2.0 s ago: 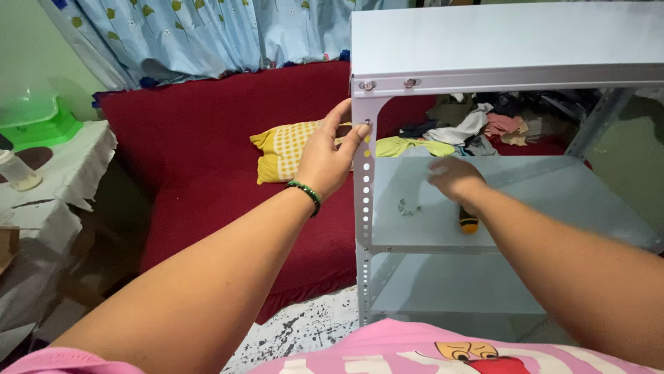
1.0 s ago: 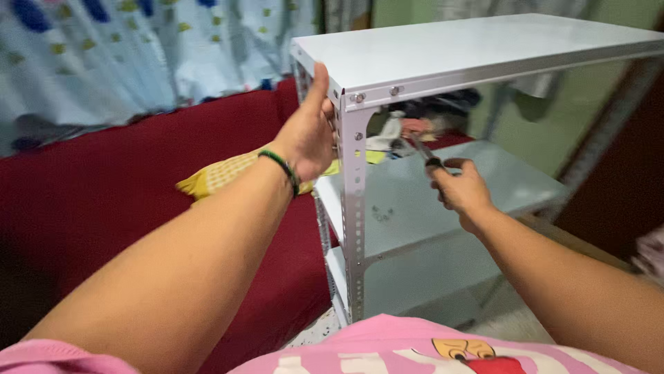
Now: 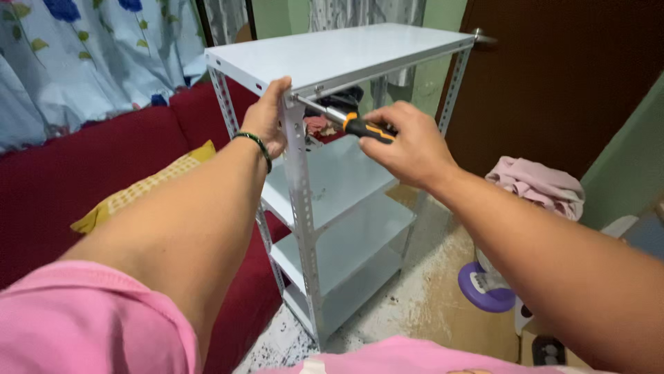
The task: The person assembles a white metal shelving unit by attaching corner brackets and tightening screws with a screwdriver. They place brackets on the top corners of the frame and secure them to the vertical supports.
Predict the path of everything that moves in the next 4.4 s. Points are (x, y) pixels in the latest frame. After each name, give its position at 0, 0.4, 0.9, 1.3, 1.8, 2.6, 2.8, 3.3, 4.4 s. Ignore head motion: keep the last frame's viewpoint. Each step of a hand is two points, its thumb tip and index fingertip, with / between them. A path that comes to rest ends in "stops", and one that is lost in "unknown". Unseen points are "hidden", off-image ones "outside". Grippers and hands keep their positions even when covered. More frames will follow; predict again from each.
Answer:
black and orange screwdriver: (353, 124) (349, 120) (346, 118) (346, 112) (332, 107) (340, 121) (336, 105) (343, 123) (345, 126)
right hand: (365, 148)/(368, 126) (363, 142)/(365, 120) (363, 137)/(364, 115) (364, 132)/(366, 106) (352, 137)/(348, 106) (349, 123)/(358, 134) (341, 120)/(351, 106) (343, 120)/(347, 125) (335, 116)/(339, 136)

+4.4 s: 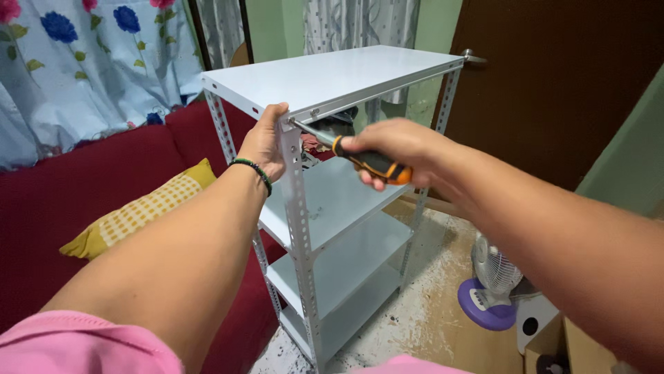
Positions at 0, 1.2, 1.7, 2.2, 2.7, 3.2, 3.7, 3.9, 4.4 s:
black and orange screwdriver: (351, 152) (342, 156) (349, 149) (347, 152) (345, 151) (352, 174) (349, 181) (347, 179) (346, 173)
left hand: (285, 105)/(295, 111) (279, 104)/(295, 112) (282, 104)/(293, 111) (283, 106)/(292, 110) (280, 103)/(292, 107) (267, 116)/(292, 125) (296, 159)/(274, 141) (295, 159)/(279, 145) (270, 127)/(287, 136)
right hand: (340, 141)/(343, 160) (332, 150)/(340, 169) (338, 130)/(336, 161) (341, 130)/(332, 163) (339, 131)/(331, 164) (344, 161)/(346, 184) (346, 197)/(357, 198) (348, 196)/(362, 183) (352, 186)/(356, 159)

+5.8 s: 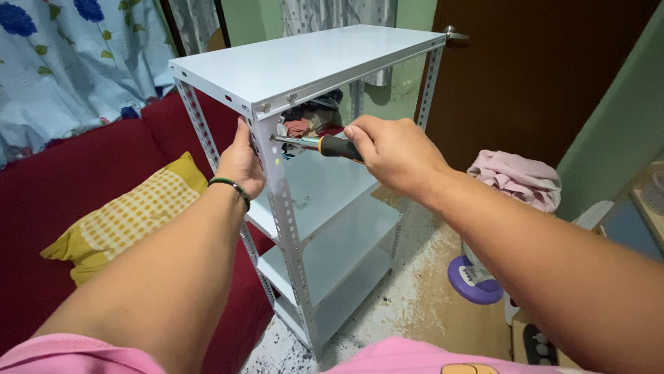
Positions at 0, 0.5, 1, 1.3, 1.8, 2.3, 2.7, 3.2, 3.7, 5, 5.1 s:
black and orange screwdriver: (327, 145) (322, 149) (319, 159) (324, 157) (324, 154) (365, 140) (342, 129) (350, 129) (352, 115) (341, 99) (344, 105)
left hand: (243, 118)/(269, 122) (238, 117)/(264, 121) (248, 122)/(266, 127) (246, 121)/(268, 126) (246, 118)/(267, 122) (248, 121)/(240, 117) (271, 120)/(236, 101) (271, 106)/(242, 103) (277, 119)/(286, 126) (263, 102)/(276, 100) (263, 103)/(276, 102)
right hand: (354, 140)/(359, 139) (340, 170)/(341, 143) (333, 169)/(327, 152) (345, 152)/(342, 166) (333, 160)/(336, 157) (372, 135)/(366, 142) (358, 132)/(347, 132) (364, 137)/(355, 128) (366, 132)/(364, 110) (355, 108)/(357, 82) (358, 123)/(356, 87)

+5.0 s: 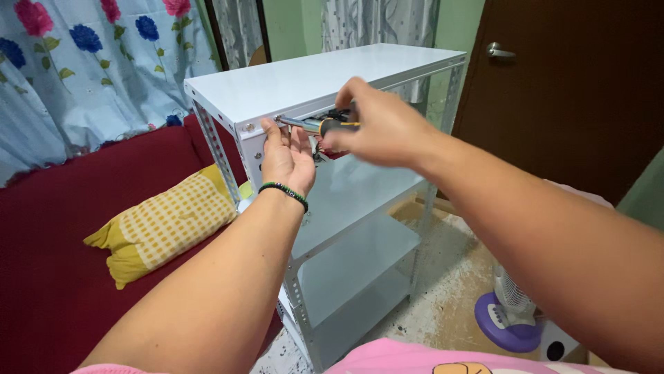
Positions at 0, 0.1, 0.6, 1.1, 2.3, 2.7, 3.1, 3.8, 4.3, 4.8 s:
black and orange screwdriver: (326, 127) (327, 133) (318, 133) (321, 129) (332, 128) (331, 140) (327, 137) (331, 151) (331, 143) (326, 151)
right hand: (339, 136)/(346, 109) (341, 152)/(340, 115) (336, 158)/(330, 123) (333, 137)/(346, 125) (345, 126)/(355, 129) (335, 126)/(326, 122) (340, 149)/(352, 129) (331, 135)/(335, 148) (331, 131)/(331, 145) (328, 143)/(334, 153)

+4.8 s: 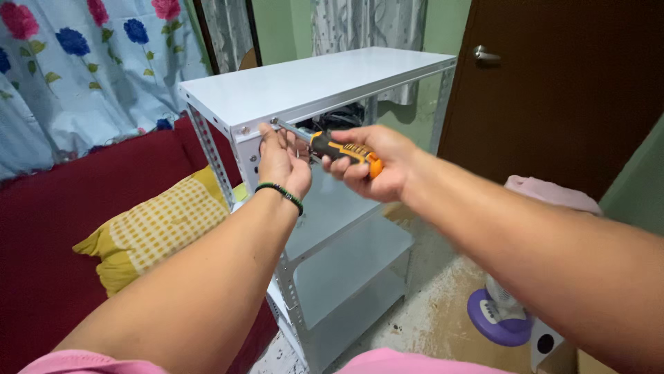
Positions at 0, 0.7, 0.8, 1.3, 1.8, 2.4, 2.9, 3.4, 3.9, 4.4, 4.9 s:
black and orange screwdriver: (327, 146) (323, 136) (321, 138) (339, 160) (363, 198) (351, 200) (340, 196) (331, 187) (335, 195) stops
left hand: (262, 127)/(277, 129) (260, 128)/(274, 125) (259, 126)/(274, 125) (267, 132)/(281, 128) (303, 202)/(310, 199) (328, 233)/(332, 239) (318, 242)/(314, 246) (279, 272)/(289, 278) (218, 314)/(225, 312) outside outside
right hand: (328, 139)/(334, 149) (331, 143)/(346, 137) (327, 144)/(343, 136) (347, 160)/(349, 164) (366, 191)/(363, 198) (355, 219)/(347, 206) (351, 214)/(341, 207) (336, 211)/(325, 201) (264, 289)/(266, 291) outside outside

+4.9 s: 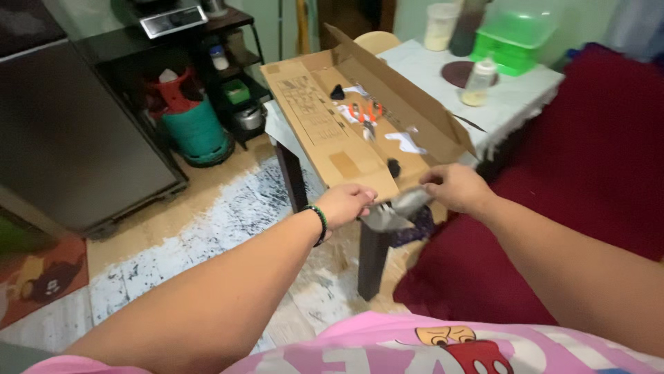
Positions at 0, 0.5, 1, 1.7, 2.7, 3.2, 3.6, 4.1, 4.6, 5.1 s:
white corner bracket: (405, 141) (405, 141) (396, 133) (375, 110) (476, 155) outside outside hidden hidden hidden
left hand: (372, 195)/(377, 197) (363, 137)/(366, 141) (370, 133)/(375, 137) (372, 118)/(374, 119) (468, 173)/(473, 179) outside outside unknown
right hand: (428, 195)/(426, 185) (419, 163)/(427, 160) (408, 167)/(416, 170) (384, 147)/(389, 152) (497, 196)/(494, 191) outside outside unknown

